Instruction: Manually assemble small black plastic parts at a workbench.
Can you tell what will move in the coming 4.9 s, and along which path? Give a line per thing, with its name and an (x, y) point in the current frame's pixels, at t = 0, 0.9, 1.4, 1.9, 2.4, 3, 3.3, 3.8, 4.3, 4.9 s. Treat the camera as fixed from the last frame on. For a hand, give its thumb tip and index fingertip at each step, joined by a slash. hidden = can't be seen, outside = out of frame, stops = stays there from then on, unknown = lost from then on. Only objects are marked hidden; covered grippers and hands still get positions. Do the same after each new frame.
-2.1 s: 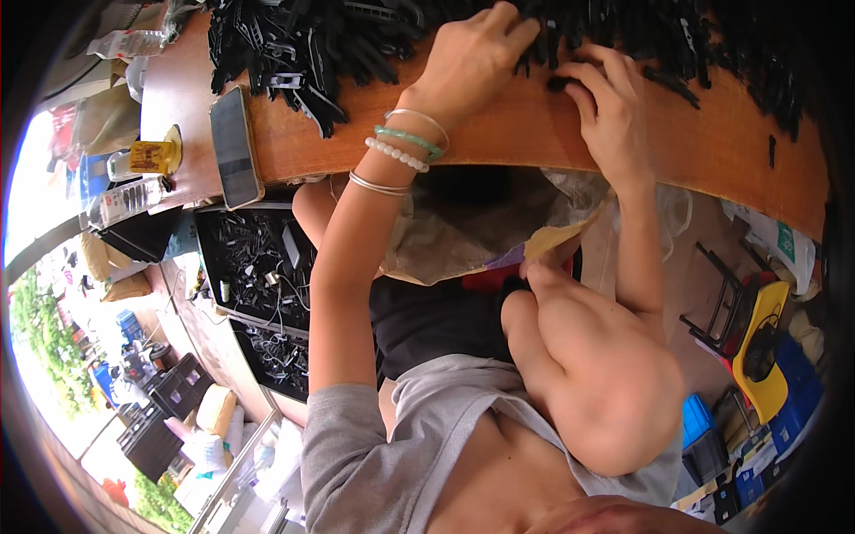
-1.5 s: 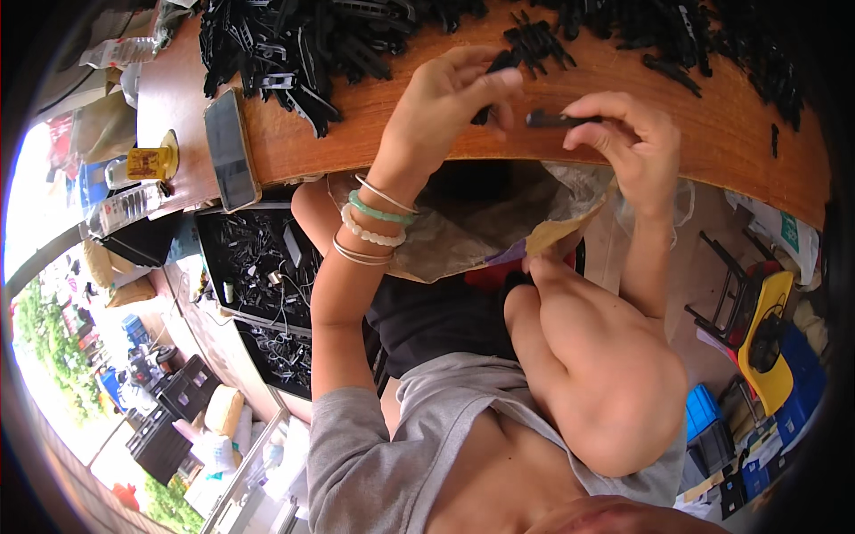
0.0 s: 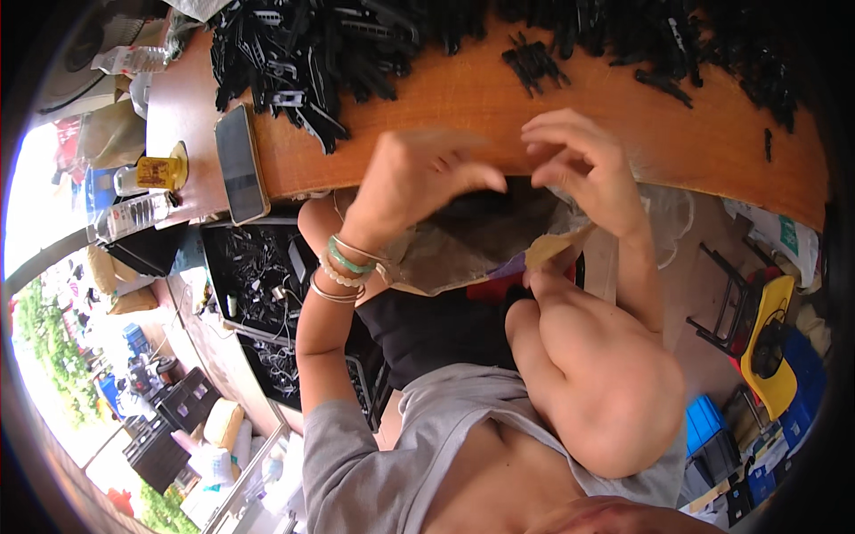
heap of black plastic parts: (468, 16) (508, 22) (514, 53) (500, 76) stops
black plastic housing: hidden hidden hidden hidden (380, 12) (521, 167) (527, 174) (525, 196) (519, 209) hidden
black plastic lever: hidden hidden hidden (599, 120) (605, 124) (553, 202) (539, 195) (547, 204) (541, 209) hidden
left hand: (485, 160)/(471, 142) (495, 55)/(453, 4) (453, 53)/(449, 18) (468, 17)/(474, 1) outside (506, 178)/(494, 172) (511, 175)/(518, 148) (522, 219)/(521, 177) (514, 236)/(508, 197) (452, 167)/(428, 167)
right hand: (534, 157)/(532, 135) outside (559, 27)/(547, 7) (599, 127)/(599, 120) (605, 129)/(613, 120) (583, 197)/(577, 163) (552, 203)/(548, 188) (552, 196)/(552, 167) (538, 212)/(528, 190) (528, 108)/(535, 102)

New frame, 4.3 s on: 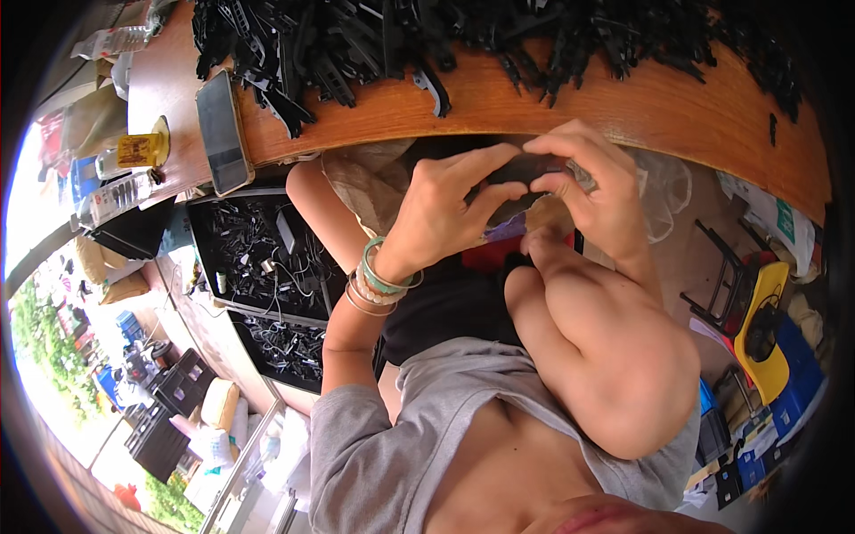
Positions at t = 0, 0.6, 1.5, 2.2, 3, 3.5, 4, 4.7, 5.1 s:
black plastic housing: (433, 91) (419, 97) (500, 99) (521, 151) hidden hidden hidden hidden hidden
black plastic lever: hidden (532, 62) (540, 122) (546, 152) hidden hidden hidden hidden hidden
black plastic housing: hidden hidden hidden hidden (374, 60) (490, 114) (520, 143) (520, 160) hidden
black plastic lever: hidden hidden hidden hidden (504, 82) (511, 145) (538, 155) (548, 158) hidden
left hand: (516, 196)/(510, 155) (448, 125)/(422, 125) (488, 98)/(498, 90) (520, 173)/(519, 128) (399, 67)/(385, 60) (477, 125)/(480, 121) (520, 180)/(513, 132) (519, 187)/(521, 139) (516, 100)/(509, 75)
right hand: (541, 172)/(532, 147) (529, 66)/(537, 60) (579, 102)/(577, 66) (538, 159)/(542, 118) (490, 109)/(504, 81) (527, 155)/(523, 140) (533, 160)/(542, 140) (527, 173)/(542, 139) (609, 65)/(618, 52)

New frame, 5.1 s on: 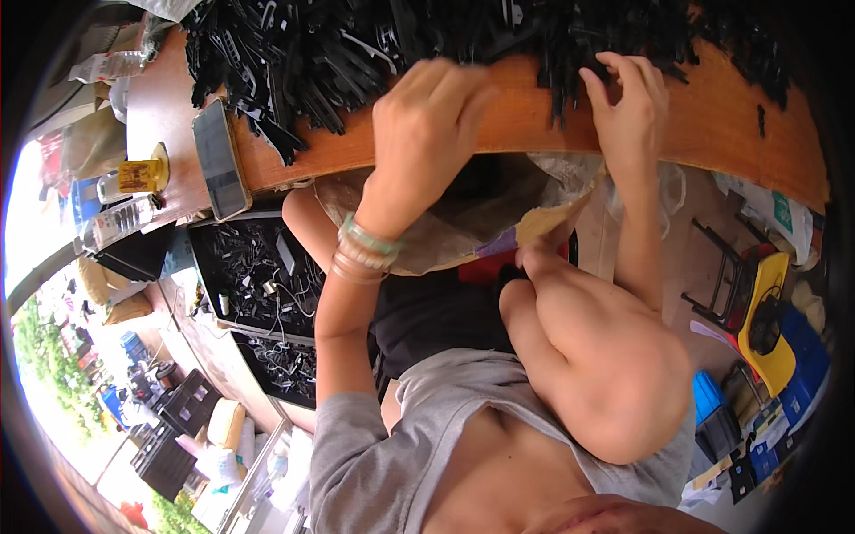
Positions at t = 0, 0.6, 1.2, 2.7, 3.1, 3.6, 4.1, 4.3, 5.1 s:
black plastic housing: hidden (518, 94) (520, 142) hidden hidden hidden hidden hidden hidden
black plastic lever: (604, 75) (549, 123) (552, 153) hidden hidden hidden hidden hidden hidden
black plastic housing: hidden hidden hidden (505, 117) (509, 131) (498, 152) hidden hidden hidden
black plastic lever: hidden hidden hidden (526, 132) (533, 146) (528, 152) hidden hidden hidden
black plastic housing: hidden hidden hidden hidden hidden hidden (391, 38) (416, 37) (459, 88)
left hand: (499, 118)/(492, 93) (508, 91)/(501, 78) (520, 173)/(520, 130) (484, 115)/(496, 101) (503, 164)/(500, 118) (494, 179)/(495, 140) (413, 27)/(388, 28) (424, 40)/(403, 42) (456, 110)/(447, 100)
right hand: (592, 74)/(601, 60) (578, 121)/(583, 106) (535, 157)/(540, 108) (525, 142)/(519, 126) (535, 136)/(537, 107) (521, 162)/(517, 132) (618, 66)/(616, 57) (610, 55)/(608, 43) (636, 72)/(636, 53)

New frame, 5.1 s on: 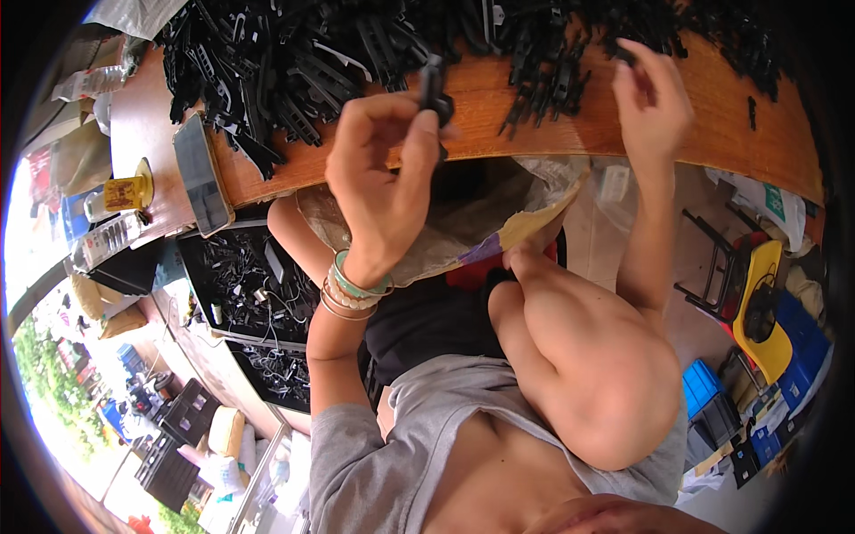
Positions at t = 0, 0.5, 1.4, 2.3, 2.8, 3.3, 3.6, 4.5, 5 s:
black plastic housing: (432, 96) (472, 139) (487, 172) hidden hidden hidden hidden hidden hidden
black plastic lever: (625, 56) (502, 156) (511, 176) hidden hidden hidden hidden hidden hidden
black plastic housing: hidden hidden hidden (366, 61) (470, 113) (498, 147) (492, 173) hidden hidden
black plastic lever: hidden hidden hidden (596, 88) (524, 146) (520, 159) (516, 171) hidden hidden
left hand: (429, 119)/(420, 109) (456, 135)/(478, 130) (479, 196)/(481, 145) (386, 50)/(359, 59) (451, 111)/(464, 92) (495, 181)/(486, 128) (486, 195)/(491, 144) (424, 118)/(396, 99) (396, 110)/(377, 117)
right hand: (621, 68)/(621, 48) (514, 175)/(501, 143) (511, 165)/(501, 138) (596, 98)/(592, 88) (547, 138)/(542, 122) (517, 159)/(524, 133) (507, 175)/(510, 144) (568, 110)/(564, 86) (574, 92)/(564, 75)

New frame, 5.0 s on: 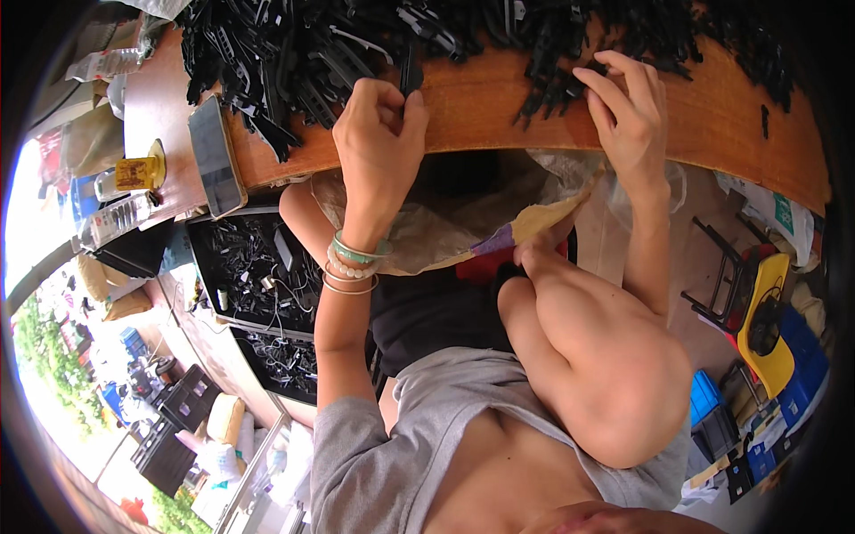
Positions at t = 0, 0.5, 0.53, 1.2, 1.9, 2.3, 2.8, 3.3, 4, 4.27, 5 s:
black plastic housing: (409, 73) (461, 104) (462, 102) (459, 104) (505, 139) (512, 161) hidden hidden hidden hidden hidden
black plastic lever: (590, 72) (577, 78) (578, 78) (589, 81) (530, 151) (537, 162) hidden hidden hidden hidden hidden
black plastic housing: hidden hidden hidden hidden hidden hidden hidden (424, 40) (515, 131) (520, 143) (517, 175)
black plastic lever: hidden hidden hidden hidden hidden hidden hidden (571, 100) (536, 150) (542, 156) (546, 166)
left hand: (417, 98)/(398, 103) (451, 120)/(443, 127) (451, 120)/(443, 126) (443, 116)/(455, 107) (500, 156)/(505, 132) (504, 181)/(504, 135) (465, 182)/(468, 161) (433, 36)/(401, 45) (488, 134)/(499, 120) (514, 173)/(510, 128) (519, 192)/(514, 155)
right hand: (593, 91)/(584, 73) (587, 86)/(586, 68) (587, 85)/(586, 67) (590, 84)/(599, 70) (530, 156)/(527, 135) (530, 165)/(527, 124) (531, 167)/(532, 143) (570, 105)/(574, 91) (539, 158)/(534, 134) (538, 172)/(540, 142) (537, 171)/(541, 141)

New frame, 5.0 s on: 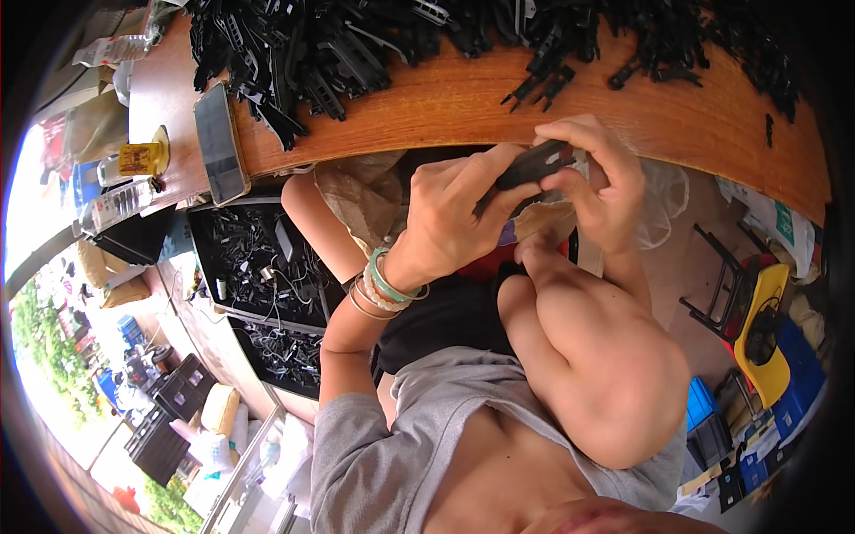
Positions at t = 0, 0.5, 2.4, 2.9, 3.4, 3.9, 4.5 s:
black plastic housing: hidden hidden (522, 150) (523, 171) (472, 179) hidden hidden
black plastic lever: (554, 85) (554, 85) (543, 163) (549, 171) hidden hidden hidden
black plastic housing: hidden hidden hidden hidden hidden (422, 21) (519, 117)
black plastic lever: (524, 91) (524, 91) (524, 91) (524, 91) (524, 91) (549, 109) (529, 137)
left hand: (522, 187)/(519, 150) (488, 143)/(476, 115) (523, 175)/(523, 137) (516, 191)/(524, 144) (475, 181)/(480, 146) (449, 56)/(436, 52) (501, 138)/(505, 118)
right hand: (541, 168)/(545, 137) (534, 162)/(536, 124) (543, 163)/(547, 149) (536, 172)/(544, 141) (521, 168)/(520, 133) (540, 124)/(550, 102) (553, 134)/(544, 121)

